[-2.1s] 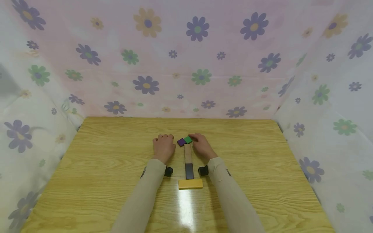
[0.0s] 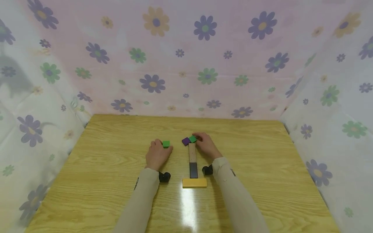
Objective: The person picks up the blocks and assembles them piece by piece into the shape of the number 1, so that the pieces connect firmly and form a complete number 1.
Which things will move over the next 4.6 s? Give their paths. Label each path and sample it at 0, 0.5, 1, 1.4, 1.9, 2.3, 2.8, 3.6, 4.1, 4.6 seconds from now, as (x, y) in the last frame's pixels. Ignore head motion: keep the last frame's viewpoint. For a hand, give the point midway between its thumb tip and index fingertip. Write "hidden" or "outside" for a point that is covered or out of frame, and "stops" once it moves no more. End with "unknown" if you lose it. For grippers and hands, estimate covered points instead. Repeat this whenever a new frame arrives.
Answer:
light green cube block: (166, 144) (167, 143) (171, 144) (174, 147) (177, 145) (180, 145) stops
left hand: (169, 146) (169, 145) (173, 145) (176, 148) (178, 147) (181, 148) stops

